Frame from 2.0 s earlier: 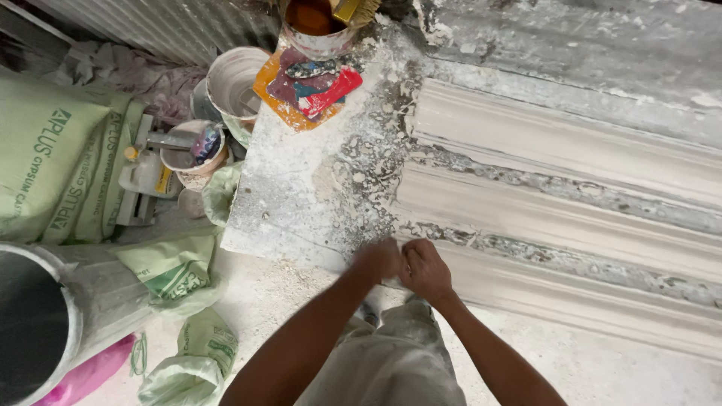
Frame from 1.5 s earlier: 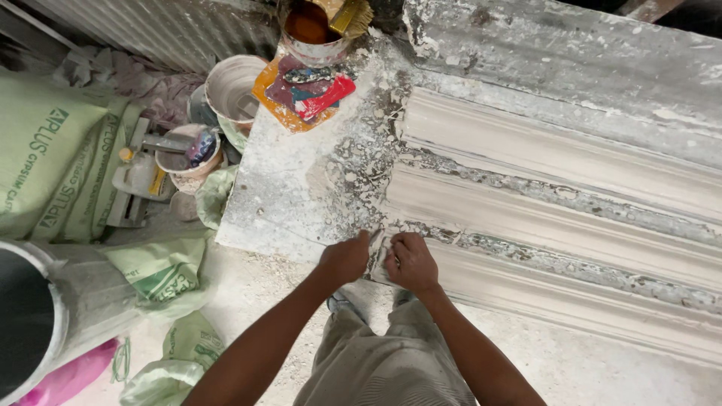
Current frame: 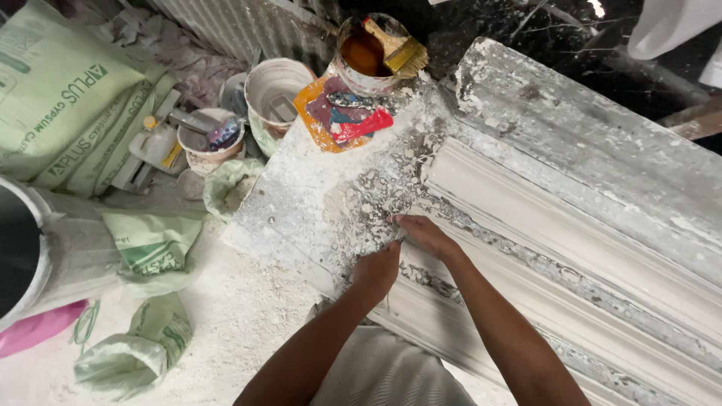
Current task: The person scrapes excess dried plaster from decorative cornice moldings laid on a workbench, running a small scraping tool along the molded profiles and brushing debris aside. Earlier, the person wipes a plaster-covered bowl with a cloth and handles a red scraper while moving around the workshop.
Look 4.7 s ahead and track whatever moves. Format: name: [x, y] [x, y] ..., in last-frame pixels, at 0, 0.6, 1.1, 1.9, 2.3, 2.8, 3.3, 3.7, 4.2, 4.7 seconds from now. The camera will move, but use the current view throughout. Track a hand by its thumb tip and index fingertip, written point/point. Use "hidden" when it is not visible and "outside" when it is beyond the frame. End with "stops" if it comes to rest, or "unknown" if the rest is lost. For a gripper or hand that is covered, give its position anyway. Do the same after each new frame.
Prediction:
metal putty knife with purple and yellow handle: [397, 238] [400, 232] [401, 231] [381, 243] [387, 240] [394, 244] [394, 237] [398, 242] stops
left hand: [391, 258]/[390, 253] [390, 256]/[388, 250] [396, 258]/[394, 248] [371, 265]/[370, 250] [377, 257]/[377, 249] [383, 261]/[382, 252] [382, 251]/[382, 244] [383, 255]/[383, 247] [393, 233]/[391, 232] [384, 251]/[387, 239]
right hand: [400, 218]/[390, 221] [407, 208]/[394, 214] [414, 206]/[394, 216] [402, 210]/[397, 220] [412, 209]/[414, 222] [419, 225]/[429, 219] [420, 225]/[421, 221] [415, 227]/[419, 221] [417, 223]/[419, 219] [414, 228]/[417, 223]

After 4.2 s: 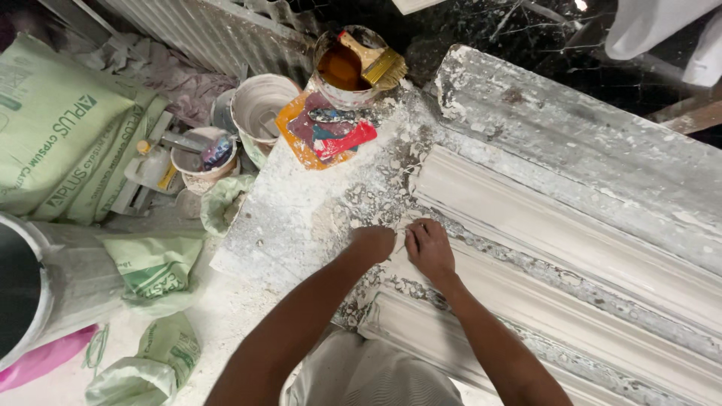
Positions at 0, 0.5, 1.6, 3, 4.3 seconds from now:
metal putty knife with purple and yellow handle: [392, 251] [393, 249] [382, 236] [384, 220] [435, 241]
left hand: [386, 244]/[385, 242] [377, 264]/[380, 251] [379, 252]/[374, 241] [374, 233]/[375, 225] [444, 253]/[429, 231]
right hand: [409, 233]/[410, 229] [405, 238]/[409, 234] [402, 240]/[409, 237] [406, 245]/[410, 240] [442, 289]/[444, 252]

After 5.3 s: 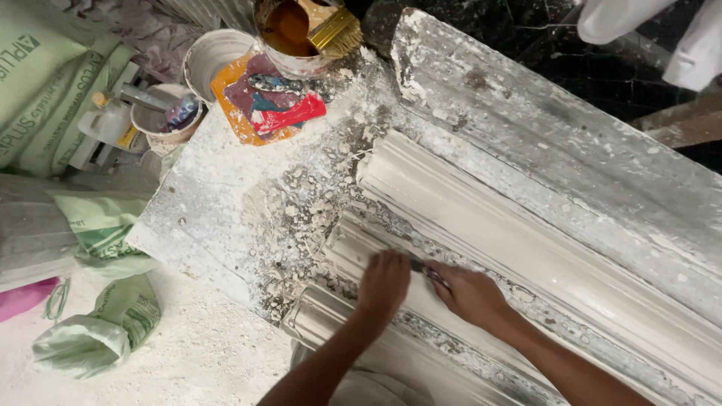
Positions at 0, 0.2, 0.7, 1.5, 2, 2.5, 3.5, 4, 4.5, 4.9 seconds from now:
metal putty knife with purple and yellow handle: [415, 265] [372, 238] [361, 229] [388, 243] [396, 253] [407, 257] [616, 373] outside outside outside
left hand: [393, 262]/[392, 250] [355, 254]/[360, 239] [337, 242]/[340, 224] [358, 241]/[373, 235] [377, 243]/[390, 246] [387, 242]/[405, 247] [601, 361]/[602, 356] outside outside outside
right hand: [428, 279]/[418, 255] [393, 258]/[388, 237] [379, 247]/[370, 227] [497, 370]/[529, 363] [497, 379]/[526, 374] [495, 378]/[523, 372] outside outside outside outside

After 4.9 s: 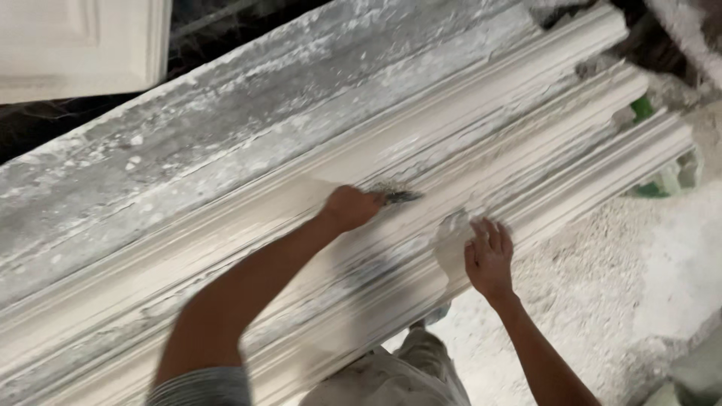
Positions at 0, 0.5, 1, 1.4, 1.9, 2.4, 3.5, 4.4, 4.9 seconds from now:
metal putty knife with purple and yellow handle: [390, 197] [414, 184] [534, 128] [494, 151] [528, 122] [553, 110] [558, 158] [668, 127] [639, 137]
left hand: [367, 205]/[380, 194] [396, 194]/[402, 185] [524, 133]/[516, 137] [476, 159]/[482, 151] [514, 129]/[517, 125] [542, 111]/[537, 109] [561, 174]/[551, 169] [555, 144]/[536, 127] [553, 146]/[532, 132]
right hand: [469, 242]/[473, 223] [507, 189]/[513, 167] [513, 208]/[516, 181] [600, 167]/[604, 145] [597, 139]/[600, 118] [593, 143]/[596, 120] [595, 135]/[599, 112] [685, 136]/[664, 130] [649, 142]/[628, 142]

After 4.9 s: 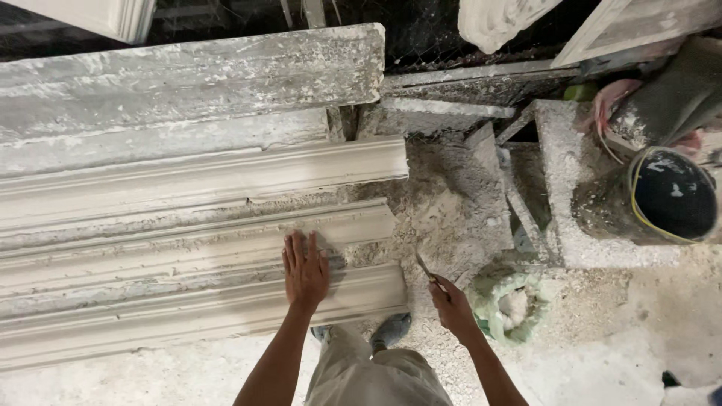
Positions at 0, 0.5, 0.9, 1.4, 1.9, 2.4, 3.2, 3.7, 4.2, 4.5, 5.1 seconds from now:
metal putty knife with purple and yellow handle: [430, 275] [426, 275] [428, 271] [409, 257] [412, 243] [417, 236] [470, 316] [447, 336] [421, 317] [440, 304] [427, 296]
right hand: [430, 285]/[424, 276] [424, 283]/[419, 274] [428, 280]/[425, 270] [415, 266]/[412, 259] [416, 253]/[412, 247] [416, 244]/[412, 239] [480, 332]/[475, 329] [450, 348]/[449, 341] [431, 327]/[426, 320] [443, 313]/[438, 309] [445, 295]/[440, 307]

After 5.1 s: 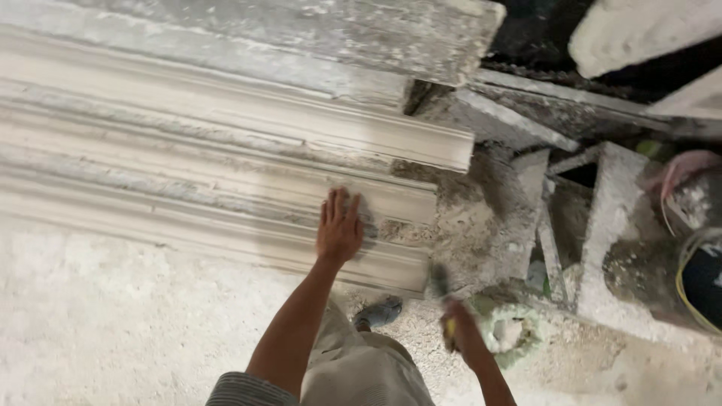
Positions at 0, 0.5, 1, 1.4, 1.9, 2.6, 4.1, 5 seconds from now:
metal putty knife with purple and yellow handle: [443, 295] [423, 246] [100, 297] [4, 334] outside outside outside outside
left hand: [360, 219]/[356, 193] [323, 289]/[322, 277] [87, 310]/[115, 303] outside/[30, 328] outside outside outside outside
right hand: [462, 300]/[452, 310] [414, 261]/[414, 264] [109, 304]/[113, 307] [85, 298]/[102, 296] outside outside outside outside

